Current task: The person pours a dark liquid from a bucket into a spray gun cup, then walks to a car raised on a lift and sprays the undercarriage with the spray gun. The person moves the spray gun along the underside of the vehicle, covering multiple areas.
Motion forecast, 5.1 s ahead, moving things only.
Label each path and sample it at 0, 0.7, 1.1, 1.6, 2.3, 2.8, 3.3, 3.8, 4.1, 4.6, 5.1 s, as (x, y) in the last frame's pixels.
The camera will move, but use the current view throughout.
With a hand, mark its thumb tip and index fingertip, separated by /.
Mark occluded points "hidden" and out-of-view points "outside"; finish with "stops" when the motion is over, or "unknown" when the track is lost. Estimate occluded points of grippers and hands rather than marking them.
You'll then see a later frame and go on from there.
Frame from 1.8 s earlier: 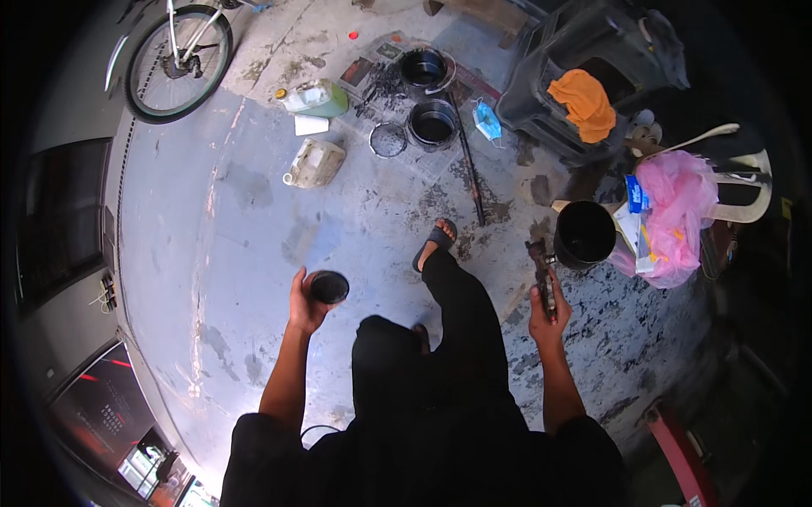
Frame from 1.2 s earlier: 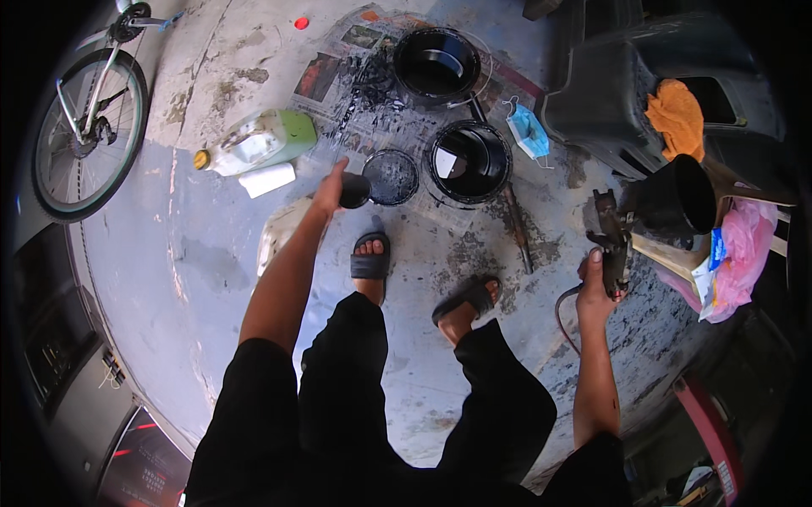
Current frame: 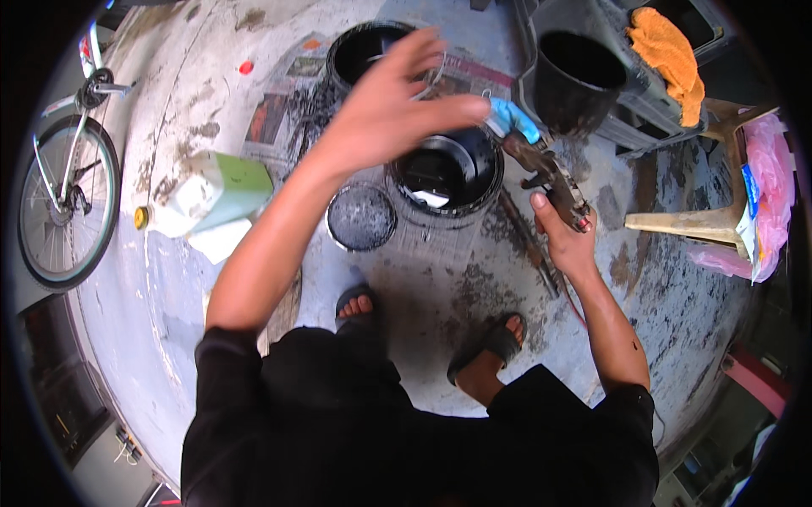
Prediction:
spray gun with black cup: (552, 131) (363, 219) (354, 208) (352, 201) (347, 211) (347, 212) (358, 189) (362, 157) (383, 127) (438, 116) (479, 103)
black paint bucket with wire handle: (370, 57) (370, 57) (370, 57) (370, 57) (370, 57) (377, 62) (369, 71) outside outside hidden hidden
red air hose: (574, 304) hidden hidden hidden (483, 290) (468, 280) (464, 284) (472, 295) (496, 310) (527, 349) (542, 358)
left hand: (477, 112)/(431, 36) (384, 234)/(339, 162) (367, 226)/(326, 158) (370, 209)/(334, 172) (367, 218)/(330, 180) (369, 224)/(332, 183) (377, 202)/(338, 157) (379, 173)/(338, 110) (407, 149)/(362, 78) (463, 149)/(420, 64) (511, 143)/(456, 58)
right hand: (531, 199)/(532, 186) (393, 275)/(384, 244) (369, 258)/(367, 231) (369, 252)/(369, 221) (457, 21)/(473, 18) (402, 35)/(418, 36) (402, 41)/(418, 37) outside outside unknown

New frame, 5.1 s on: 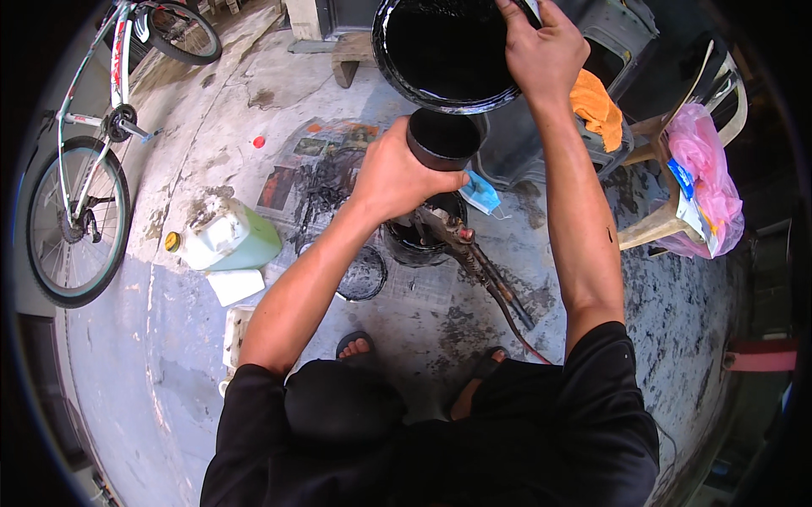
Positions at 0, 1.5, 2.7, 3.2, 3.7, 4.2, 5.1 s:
spray gun with black cup: (441, 158) (440, 171) (436, 176) (440, 182) (438, 182) (434, 181) (410, 209)
black paint bucket with wire handle: (450, 44) (453, 35) (446, 34) (443, 33) (438, 36) (423, 40) (378, 96)
red air hose: (515, 331) (515, 328) (514, 328) (511, 334) (510, 334) (511, 335) (447, 316)
left hand: (462, 178)/(427, 133) (458, 187)/(429, 141) (454, 192)/(430, 148) (455, 197)/(429, 151) (455, 196)/(427, 152) (451, 194)/(423, 149) (424, 227)/(385, 169)
right hand: (511, 2)/outside outside outside outside outside outside (413, 60)/(429, 56)

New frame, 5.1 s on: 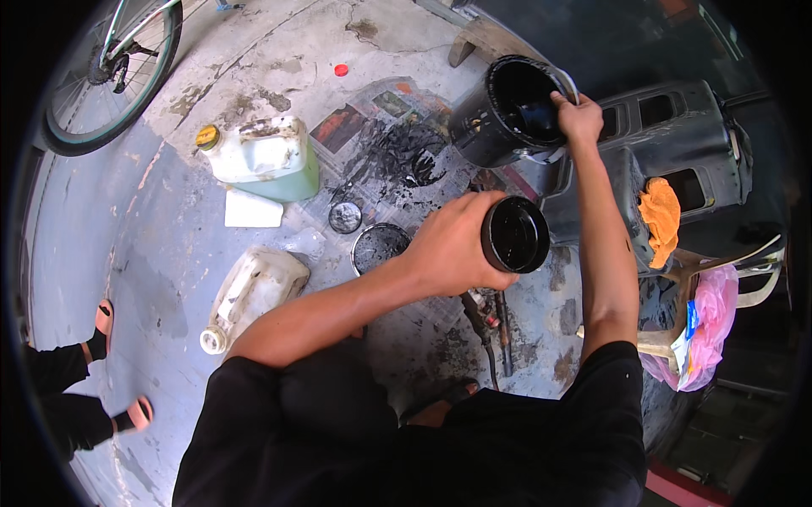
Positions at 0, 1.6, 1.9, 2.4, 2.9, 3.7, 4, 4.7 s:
spray gun with black cup: (505, 250) (538, 250) (542, 239) (506, 245) (509, 253) (501, 251) (507, 252) (539, 294)
small round black cup lid: (345, 217) (345, 217) (345, 217) (345, 217) (336, 223) (614, 240) (613, 253) (679, 274)
black paint bucket with wire handle: (514, 110) (519, 151) (519, 151) (519, 151) (519, 151) hidden hidden hidden
red air hose: (492, 365) (534, 398) (536, 394) (535, 395) (546, 401) hidden hidden hidden
left hand: (509, 274)/(499, 195) (556, 286)/(572, 209) (567, 277)/(575, 188) (460, 247)/(471, 128) (333, 237)/(354, 199) (580, 262)/(606, 208) (579, 273)/(619, 219) (664, 292)/(682, 252)
right hand: (551, 93)/(564, 97) (476, 349)/(490, 286) (482, 323)/(483, 280) (478, 316)/(477, 289) (483, 320)/(483, 287) (487, 315)/(487, 286) (492, 315)/(490, 286) (531, 323)/(529, 283)

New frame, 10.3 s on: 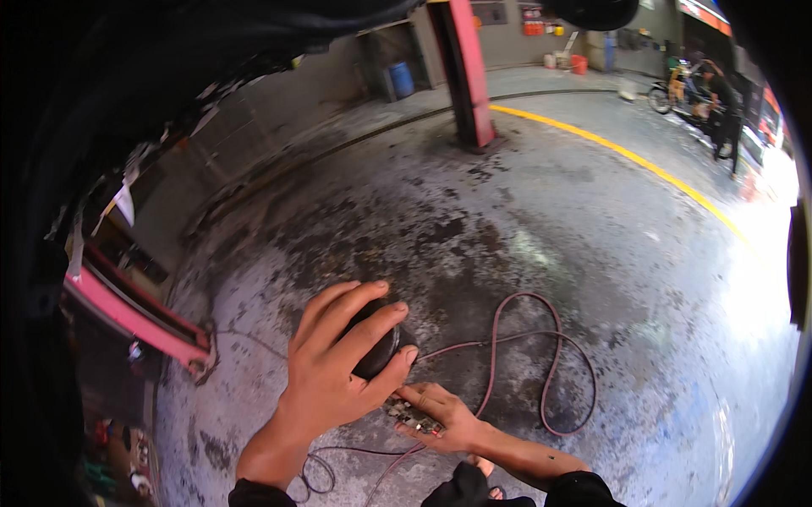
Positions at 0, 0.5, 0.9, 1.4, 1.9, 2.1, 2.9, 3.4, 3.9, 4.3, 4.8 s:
spray gun with black cup: (398, 395) (360, 283) (345, 227) (327, 152) (331, 148) (334, 137) (322, 78) (312, 60) (303, 64) (303, 63) (294, 92)
small round black cup lid: (369, 338) (359, 225) (342, 167) (318, 105) (309, 113) (310, 104) (318, 53) (303, 36) (287, 42) (281, 40) (269, 69)
red air hose: (391, 469) (449, 349) (420, 273) (385, 185) (386, 201) (386, 204) (344, 183) (333, 171) (334, 198) (309, 169) (318, 201)
left hand: (401, 350)/(396, 312) (378, 236)/(369, 213) (357, 174)/(344, 159) (328, 107)/(316, 99) (317, 108)/(309, 101) (317, 94)/(311, 91) (334, 184)/(308, 171) (350, 201)/(341, 193) (317, 250)/(300, 242) (286, 200)/(273, 193) (283, 231)/(274, 221)
right hand: (398, 431)/(393, 384) (400, 334)/(379, 294) (388, 271)/(366, 234) (369, 188)/(352, 159) (352, 192)/(349, 164) (347, 182)/(346, 155) (316, 106)/(319, 89) (303, 85)/(311, 65) (297, 89)/(307, 67) (300, 87)/(302, 80) (295, 117)/(302, 98)

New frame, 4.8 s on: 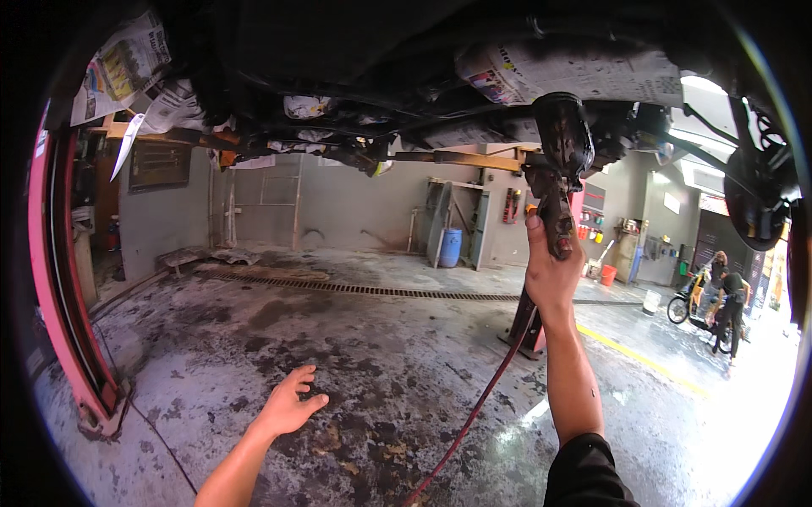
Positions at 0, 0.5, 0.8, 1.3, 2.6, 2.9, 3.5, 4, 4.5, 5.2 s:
spray gun with black cup: (560, 171) (651, 136) (734, 104) hidden hidden hidden hidden hidden hidden hidden
small round black cup lid: (556, 100) (641, 33) hidden hidden hidden hidden hidden hidden hidden hidden
red air hose: (480, 403) (490, 489) outside (543, 500) (560, 454) (575, 473) (426, 324) (409, 322) (398, 315) (409, 312)
left hand: (325, 400)/(309, 368) (305, 437)/(296, 393) (305, 453)/(297, 404) (303, 463)/(296, 414) (472, 469)/(459, 401) (553, 497)/(546, 463) (353, 336)/(349, 364) (333, 340)/(336, 368) (318, 338)/(323, 367) (327, 335)/(332, 365)
right hand: (533, 216)/(552, 192) (616, 202)/(628, 188) (707, 138)/(699, 161) (717, 42)/(726, 54) unknown

